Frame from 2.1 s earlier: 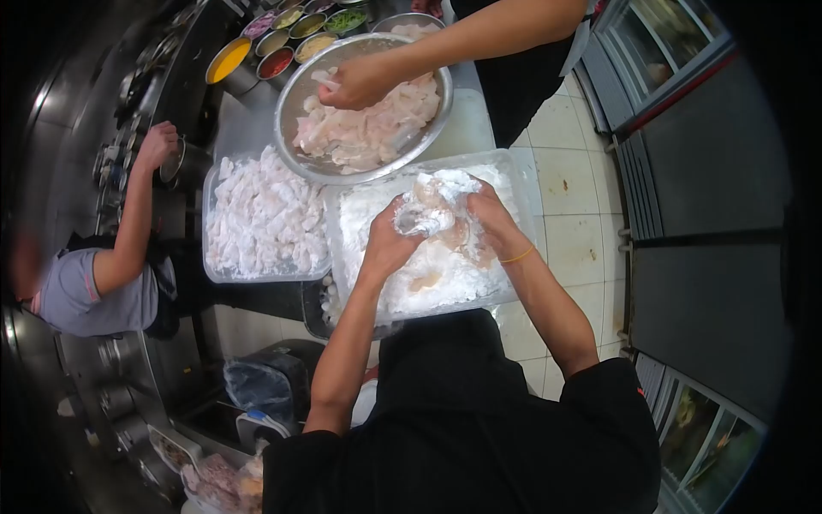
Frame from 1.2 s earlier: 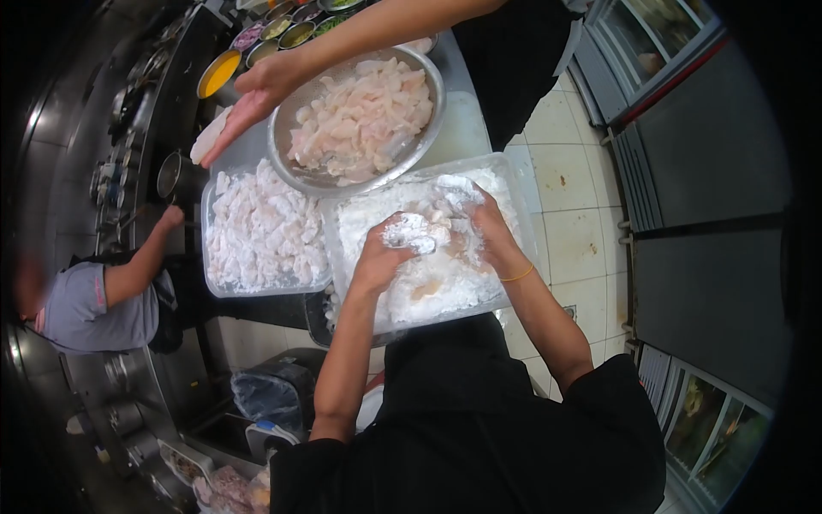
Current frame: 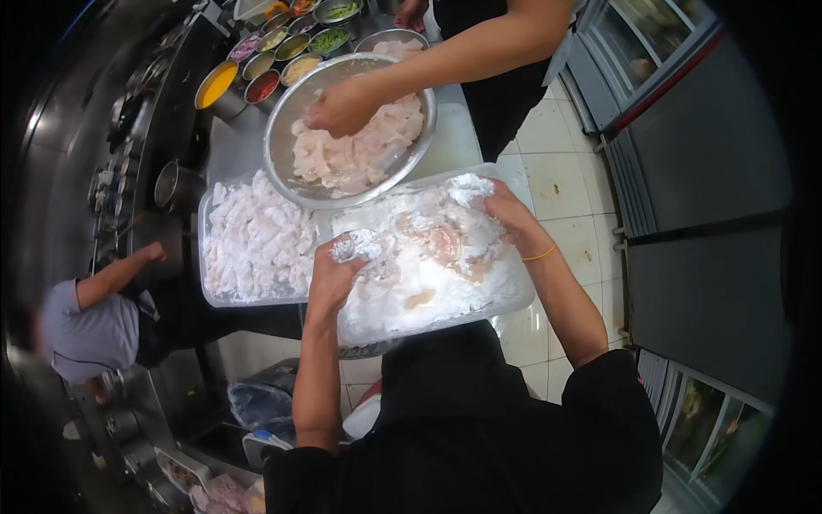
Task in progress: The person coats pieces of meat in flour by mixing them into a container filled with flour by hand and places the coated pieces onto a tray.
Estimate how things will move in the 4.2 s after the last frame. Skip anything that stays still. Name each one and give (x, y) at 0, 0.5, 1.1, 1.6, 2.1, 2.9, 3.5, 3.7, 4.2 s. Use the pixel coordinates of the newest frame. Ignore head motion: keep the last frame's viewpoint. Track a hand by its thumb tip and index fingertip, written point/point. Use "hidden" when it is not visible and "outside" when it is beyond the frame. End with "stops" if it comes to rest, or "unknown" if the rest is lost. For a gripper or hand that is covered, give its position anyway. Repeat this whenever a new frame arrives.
handful of floured meat pieces: (434, 240) (417, 236) (442, 244) (442, 244) (411, 234) (415, 256) (415, 248) (407, 226) (417, 249)
left hand: (368, 257)/(372, 242) (390, 245)/(387, 218) (376, 258)/(371, 236) (360, 278)/(349, 257) (392, 261)/(369, 231) (379, 283)/(354, 258) (396, 271)/(367, 239) (406, 251)/(386, 220) (401, 283)/(368, 243)
right hand: (471, 202)/(453, 188) (434, 225)/(437, 203) (483, 90)/(472, 88) (454, 72)/(447, 66) (436, 239)/(425, 215) (435, 221)/(439, 193) (441, 265)/(436, 208) (423, 247)/(423, 203) (452, 260)/(438, 210)

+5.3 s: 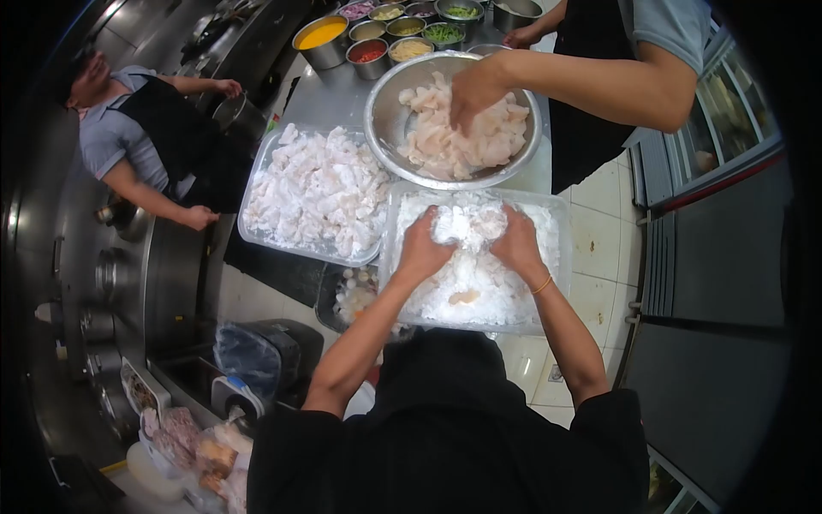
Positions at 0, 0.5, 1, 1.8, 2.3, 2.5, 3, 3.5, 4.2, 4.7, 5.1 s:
handful of floured meat pieces: (470, 226) (479, 242) (469, 245) (464, 235) (464, 241) (462, 229) (472, 225) (484, 240) (478, 240) (480, 229) (481, 224)
left hand: (453, 240)/(432, 206) (467, 262)/(447, 216) (450, 268)/(431, 227) (456, 267)/(439, 223) (444, 269)/(432, 222) (451, 253)/(431, 212) (465, 248)/(446, 207) (462, 269)/(436, 218) (444, 254)/(422, 220) (459, 249)/(432, 213) (469, 247)/(453, 210)
right hand: (491, 236)/(498, 202) (501, 264)/(505, 222) (506, 262)/(503, 229) (482, 257)/(482, 208) (495, 251)/(486, 215) (490, 245)/(481, 213) (494, 241)/(488, 210) (521, 264)/(517, 225) (520, 259)/(523, 221) (515, 253)/(522, 212) (502, 245)/(504, 208)

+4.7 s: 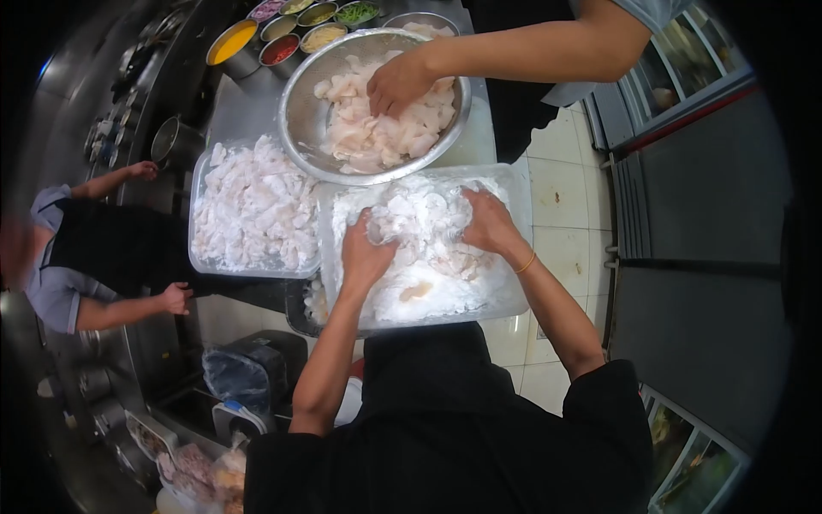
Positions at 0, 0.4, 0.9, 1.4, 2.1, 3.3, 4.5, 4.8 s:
handful of floured meat pieces: (419, 216) (417, 213) (409, 225) (389, 222) (206, 187) hidden hidden hidden
left hand: (400, 242)/(366, 209) (409, 240)/(385, 203) (406, 260)/(370, 211) (391, 247)/(373, 208) (213, 207)/(204, 186) (218, 223)/(202, 212) (374, 256)/(358, 220) (403, 246)/(380, 199)
right hand: (463, 234)/(463, 189) (444, 231)/(441, 189) (455, 247)/(437, 199) (414, 241)/(401, 191) (227, 194)/(214, 164) (302, 195)/(290, 177) (453, 234)/(440, 210) (453, 254)/(443, 213)

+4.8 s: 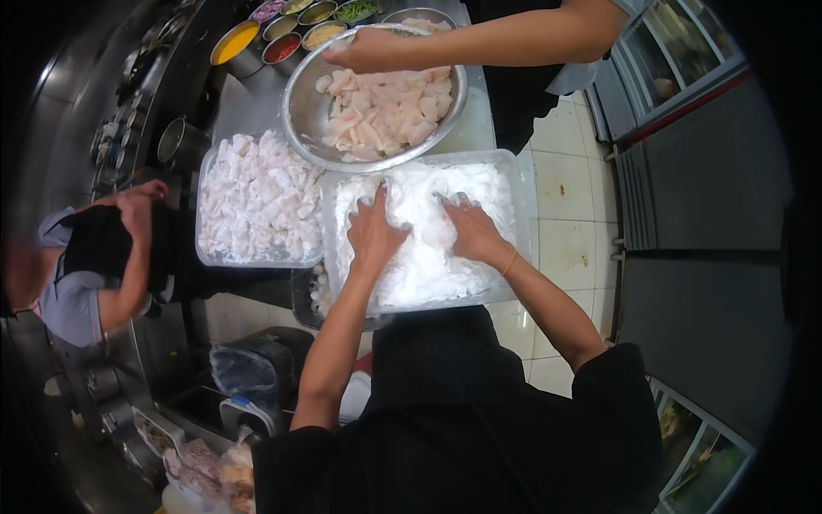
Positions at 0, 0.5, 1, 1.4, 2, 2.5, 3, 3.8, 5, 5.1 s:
small handful of floured meat pieces: (423, 224) (414, 226) (404, 218) (394, 223) (382, 215) (247, 190) hidden hidden hidden hidden
left hand: (405, 232)/(381, 186) (380, 240)/(358, 210) (403, 246)/(375, 207) (403, 242)/(369, 208) (388, 233)/(363, 197) (248, 204)/(232, 191) (230, 227)/(211, 217) (221, 238)/(205, 233) (373, 96)/(369, 108) (368, 99)/(374, 107)
right hand: (454, 239)/(443, 199) (458, 216)/(446, 184) (430, 239)/(425, 191) (416, 244)/(406, 200) (387, 235)/(388, 196) (265, 188)/(254, 166) (332, 226)/(325, 202) (267, 221)/(259, 208) (388, 95)/(414, 93) (389, 96)/(410, 96)

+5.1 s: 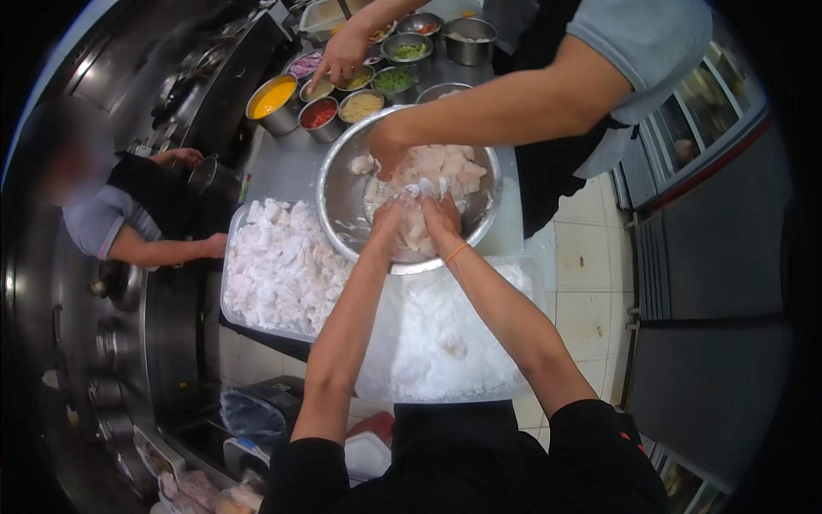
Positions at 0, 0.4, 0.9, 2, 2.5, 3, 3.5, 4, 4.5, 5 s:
handful of pink meat slices: (414, 218) (409, 215) (386, 243) (449, 330) (457, 339) (443, 311) (458, 331) (436, 326) (446, 328) (446, 323)
left hand: (403, 191)/(407, 196) (393, 188)/(408, 189) (361, 216)/(370, 203) (426, 306)/(408, 278) (438, 346)/(437, 319) (432, 334)/(411, 296) (419, 350)/(403, 308) (415, 324)/(402, 294) (431, 353)/(408, 306) (407, 340)/(394, 306)
right hand: (424, 193)/(443, 188) (422, 194)/(430, 187) (398, 211)/(398, 195) (485, 296)/(496, 272) (487, 332)/(475, 304) (455, 319)/(451, 289) (496, 338)/(490, 296) (456, 319)/(449, 288) (472, 337)/(460, 295) (488, 328)/(480, 298)

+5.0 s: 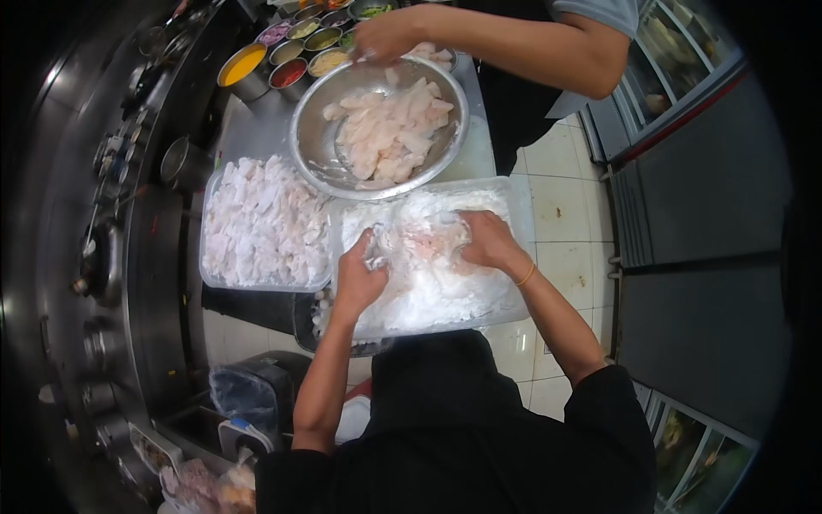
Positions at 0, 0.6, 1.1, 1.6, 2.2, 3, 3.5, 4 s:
handful of pink meat slices: (425, 244) (405, 243) (431, 257) (416, 258) (417, 241) (430, 257) (441, 250) (450, 249)
left hand: (387, 263)/(371, 232) (401, 260)/(381, 225) (410, 277)/(391, 238) (385, 270)/(367, 236) (399, 254)/(373, 223) (415, 262)/(395, 224) (379, 262)/(359, 234) (402, 268)/(383, 234)
right hand: (469, 246)/(458, 219) (422, 256)/(408, 225) (457, 257)/(449, 220) (462, 248)/(453, 218) (437, 251)/(430, 215) (455, 253)/(444, 216) (472, 224)/(464, 204) (495, 226)/(485, 204)

